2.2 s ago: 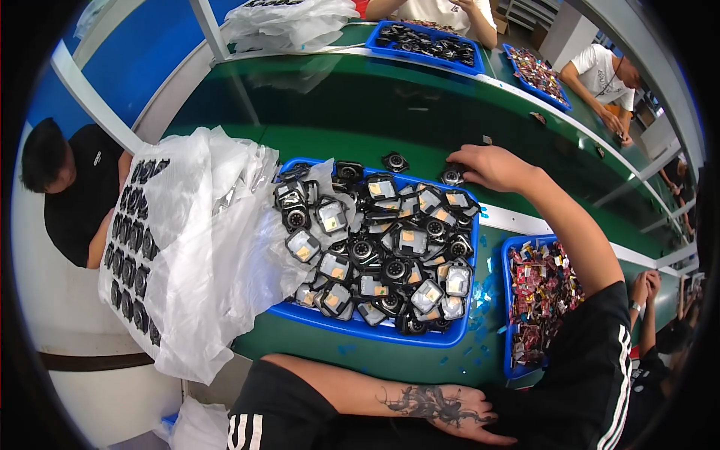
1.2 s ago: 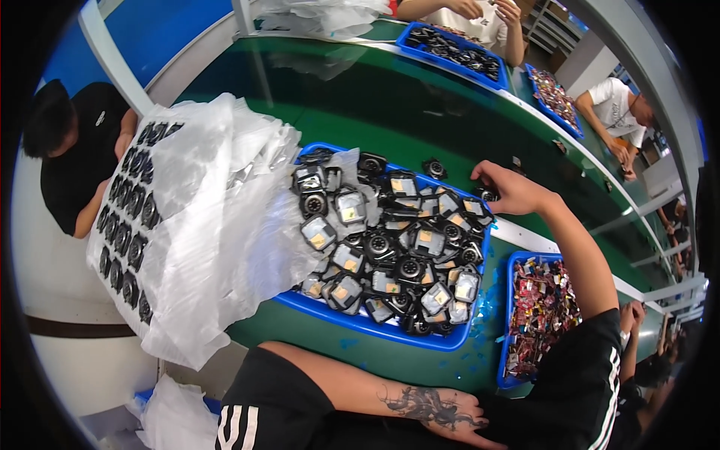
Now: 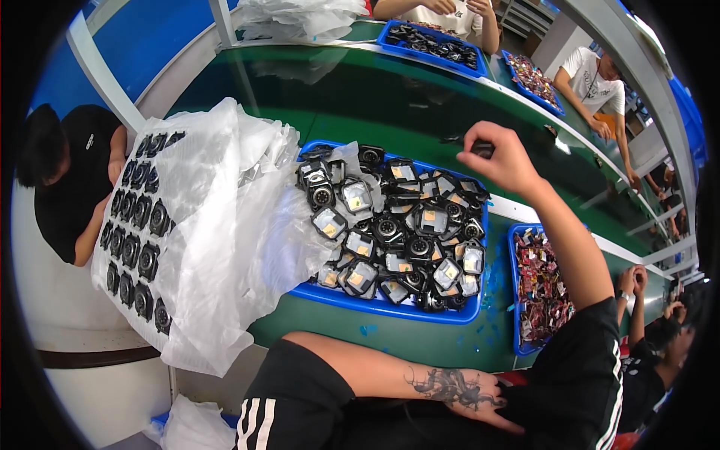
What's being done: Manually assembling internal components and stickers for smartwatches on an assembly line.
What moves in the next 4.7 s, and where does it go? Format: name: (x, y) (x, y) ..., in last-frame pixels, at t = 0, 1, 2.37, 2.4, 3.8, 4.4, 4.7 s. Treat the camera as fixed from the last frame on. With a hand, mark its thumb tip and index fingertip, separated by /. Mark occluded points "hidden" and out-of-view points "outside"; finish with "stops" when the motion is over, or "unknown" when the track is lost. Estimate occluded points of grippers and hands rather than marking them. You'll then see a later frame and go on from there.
black smartwatch case: (481, 148) hidden (523, 317) (523, 317) (550, 324) (553, 327) (559, 337)
red circuit board with battery: hidden hidden (557, 329) (560, 329) (543, 311) (551, 314) (549, 330)
left hand: (489, 406)/(518, 426) (486, 406)/(516, 422) (509, 279)/(523, 289) (509, 277)/(522, 291) (546, 327)/(542, 316) (538, 332)/(548, 318) (546, 343)/(553, 326)
right hand: (463, 160)/(471, 150) (419, 158)/(423, 148) (561, 335)/(562, 333) (563, 333)/(564, 332) (548, 325)/(566, 295) (549, 321)/(562, 317) (535, 331)/(553, 329)

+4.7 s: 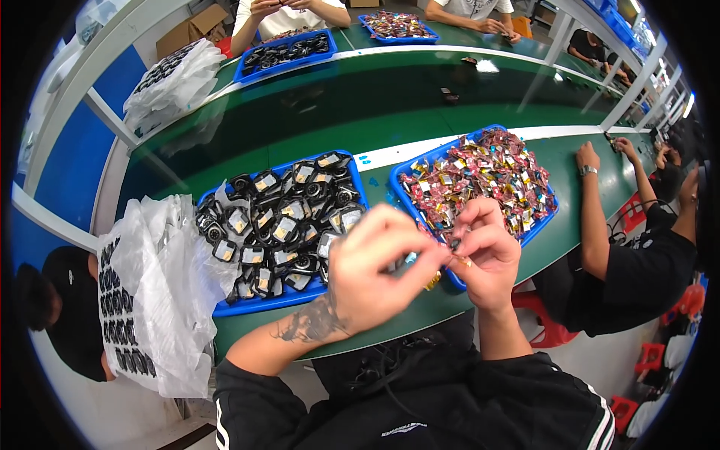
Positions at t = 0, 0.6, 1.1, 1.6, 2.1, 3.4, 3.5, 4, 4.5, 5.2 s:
black smartwatch case: (398, 264) (395, 259) (391, 274) (382, 277) (354, 276) (390, 253) (391, 253) (382, 244) (389, 251) (392, 258)
red circuit board with battery: (446, 254) (447, 250) (426, 268) (408, 274) (381, 273) (397, 296) (402, 300) (386, 287) (396, 287) (403, 293)
left hand: (443, 270)/(437, 250) (435, 256)/(440, 243) (423, 269)/(421, 261) (406, 273)/(406, 268) (381, 266)/(391, 262) (379, 255)/(392, 234) (378, 262)/(388, 237) (378, 256)/(383, 236) (383, 275)/(383, 240) (386, 281)/(387, 246)
right hand: (439, 261)/(456, 251) (437, 260)/(448, 252) (437, 247)/(436, 239) (411, 258)/(422, 254) (415, 243)/(409, 233) (396, 287)/(390, 275) (397, 283)/(392, 271) (393, 269)/(389, 254) (394, 262)/(393, 253) (399, 270)/(401, 264)

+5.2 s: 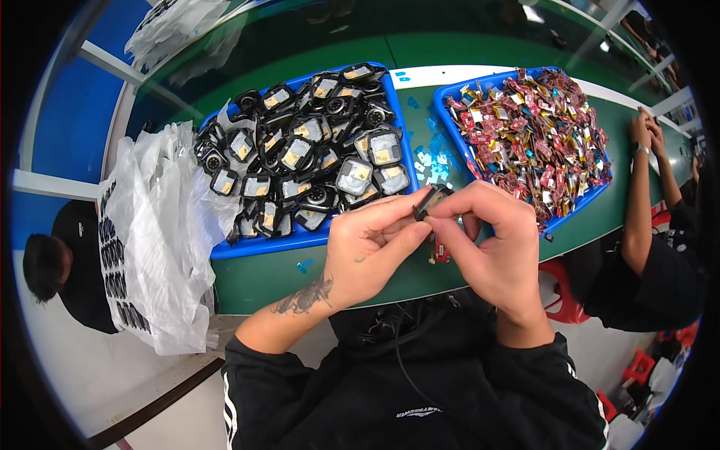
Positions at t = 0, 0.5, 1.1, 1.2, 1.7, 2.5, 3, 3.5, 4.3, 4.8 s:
black smartwatch case: (432, 202) (442, 213) (434, 186) (436, 189) (434, 206) (423, 248) (437, 222) (444, 225) (425, 33) (435, 31)
red circuit board with battery: (441, 251) (440, 252) (436, 237) (439, 245) (438, 243) (437, 265) (447, 243) (441, 237) (405, 38) (424, 34)
left hand: (422, 231)/(426, 186) (419, 231)/(430, 195) (413, 203)/(420, 160) (415, 202)/(419, 155) (426, 242)/(444, 215) (412, 271)/(418, 260) (431, 255)/(446, 228) (431, 248)/(452, 215) (304, 151)/(294, 135) (303, 157)/(279, 130)
right hand: (440, 219)/(444, 213) (439, 227)/(445, 180) (471, 235)/(481, 194) (456, 247)/(453, 221) (458, 250)/(455, 231) (454, 262)/(460, 259) (455, 243)/(490, 220) (454, 239)/(488, 230) (429, 46)/(429, 24) (393, 52)/(396, 38)

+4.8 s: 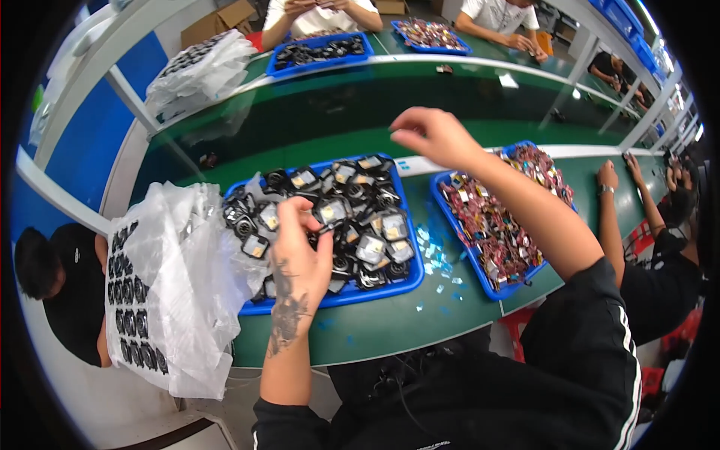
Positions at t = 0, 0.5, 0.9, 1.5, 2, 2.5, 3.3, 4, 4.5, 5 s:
black smartwatch case: (443, 134) (482, 143) stops
red circuit board with battery: (437, 137) (479, 143) stops
black smartwatch case: (315, 234) (360, 261) (370, 239) (408, 230) (399, 229) (401, 242) (397, 243) (440, 238) (414, 269) (406, 278)
red circuit board with battery: hidden hidden hidden hidden hidden hidden (532, 195) (477, 258) (442, 294) (440, 300)
left hand: (327, 232)/(311, 208) (350, 240)/(358, 232) (377, 249)/(375, 213) (426, 258)/(435, 248) (415, 252)/(423, 246) (423, 263)/(432, 253) (421, 269)/(425, 255) (470, 261)/(470, 247) (438, 292)/(439, 283) (428, 303)/(428, 294)
right hand: (397, 146)/(397, 133) (427, 210)/(435, 203) (486, 165)/(487, 164) (522, 204)/(524, 199) (522, 227)/(526, 210) (537, 198)/(539, 184) (534, 202)/(536, 187) (477, 265)/(488, 247) (456, 276)/(453, 270) (434, 285)/(434, 290)

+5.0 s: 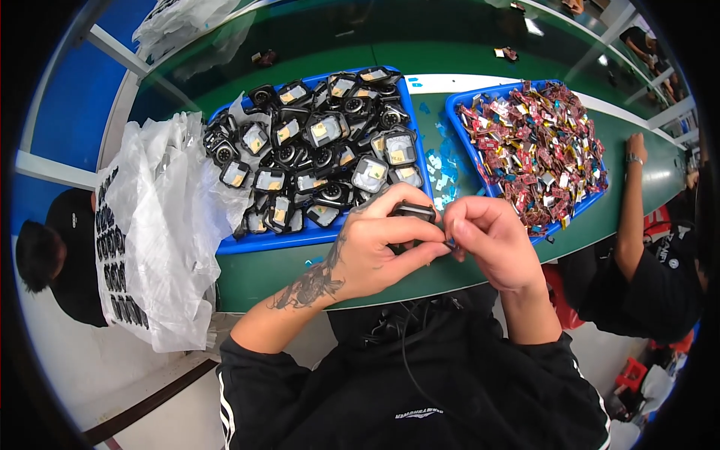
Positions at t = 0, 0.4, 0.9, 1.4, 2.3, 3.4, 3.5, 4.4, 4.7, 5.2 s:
black smartwatch case: (413, 215) (392, 197) (404, 203) (424, 199) (439, 205) (433, 213) (432, 210) (431, 228) stops
red circuit board with battery: (452, 247) (423, 229) (431, 242) (439, 230) (442, 231) (447, 229) (447, 228) (448, 244) stops
left hand: (437, 249)/(439, 238) (425, 220)/(429, 211) (425, 222)/(433, 203) (421, 218)/(423, 167) (427, 228)/(437, 187) (416, 234)/(442, 217) (419, 233)/(442, 214) (426, 247)/(438, 235) (425, 248)/(432, 240) (430, 249)/(439, 235)
right hand: (447, 228)/(447, 234) (457, 213)/(454, 195) (451, 215)/(450, 196) (440, 212)/(438, 197) (446, 221)/(452, 215) (461, 228)/(461, 201) (462, 228)/(461, 201) (462, 239)/(463, 237) (467, 236)/(463, 221) (457, 238)/(464, 206)

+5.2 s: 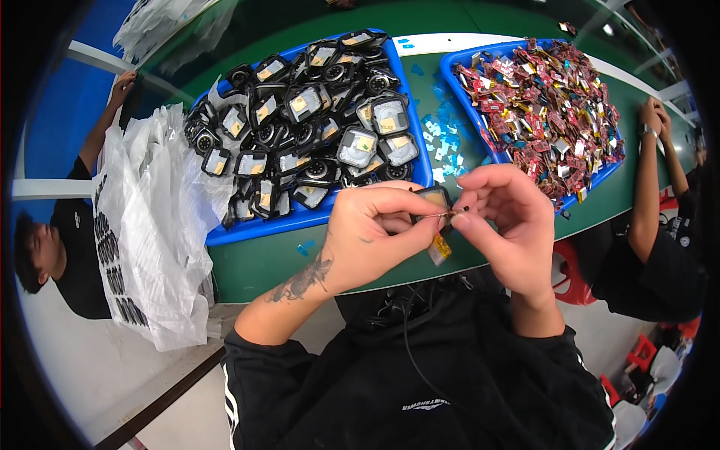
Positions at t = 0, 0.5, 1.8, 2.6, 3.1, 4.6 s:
black smartwatch case: (431, 202) (434, 188) outside outside stops
red circuit board with battery: (447, 217) (446, 208) outside outside stops
black smartwatch case: hidden hidden hidden (395, 96) (410, 132) (433, 147)
red circuit board with battery: hidden hidden hidden hidden (566, 116) (473, 169)
left hand: (430, 228)/(440, 211) (428, 218)/(441, 182) (310, 109)/(295, 84) (384, 80)/(408, 64) (413, 134)/(431, 106) (464, 178)/(462, 177)
right hand: (459, 216)/(466, 178) (455, 203)/(473, 178) (433, 5)/outside (509, 105)/(512, 101) (571, 116)/(571, 109) (479, 160)/(483, 150)

